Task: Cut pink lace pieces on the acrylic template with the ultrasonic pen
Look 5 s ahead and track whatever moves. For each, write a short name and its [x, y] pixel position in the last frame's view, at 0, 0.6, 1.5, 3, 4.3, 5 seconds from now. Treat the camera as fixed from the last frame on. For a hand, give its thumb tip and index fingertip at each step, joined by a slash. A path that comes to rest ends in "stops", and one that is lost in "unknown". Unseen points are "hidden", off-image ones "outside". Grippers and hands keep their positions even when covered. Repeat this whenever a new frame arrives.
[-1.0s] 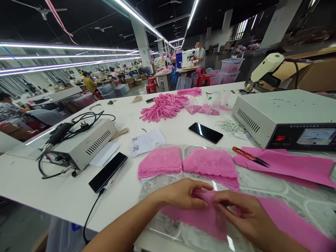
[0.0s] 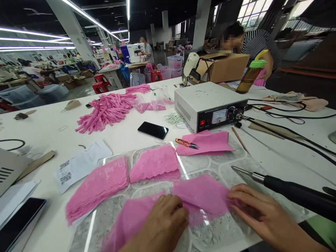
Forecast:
pink lace piece: [202, 196] [209, 195] [209, 192] [211, 192] [221, 188] [221, 183]
left hand: [187, 215]/[189, 218] [190, 219]/[190, 223] [189, 215]/[190, 214] [193, 221]/[194, 212] [206, 207]/[217, 195] [222, 211]/[233, 198]
right hand: [234, 205]/[228, 201] [246, 200]/[239, 199] [239, 190]/[237, 197] [242, 189]/[242, 197] [260, 208]/[246, 198] [263, 206]/[250, 197]

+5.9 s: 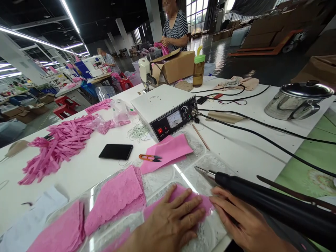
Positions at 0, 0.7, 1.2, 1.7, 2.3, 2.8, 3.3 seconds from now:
pink lace piece: [181, 203] [188, 213] [187, 212] [189, 212] [180, 209] stops
black ultrasonic cutting pen: [270, 200] [270, 200] [270, 200] [270, 200] [270, 200] [267, 190] hidden
left hand: [199, 234]/[207, 210] [183, 217]/[192, 197] [179, 216]/[188, 198] [179, 217]/[188, 200] [197, 223]/[207, 210] [201, 227]/[210, 210] [201, 227]/[210, 212]
right hand: [219, 207]/[209, 198] [212, 201]/[212, 206] [211, 199]/[212, 207] [217, 203]/[212, 202] [230, 201]/[228, 190] [248, 183]/[247, 166] unknown

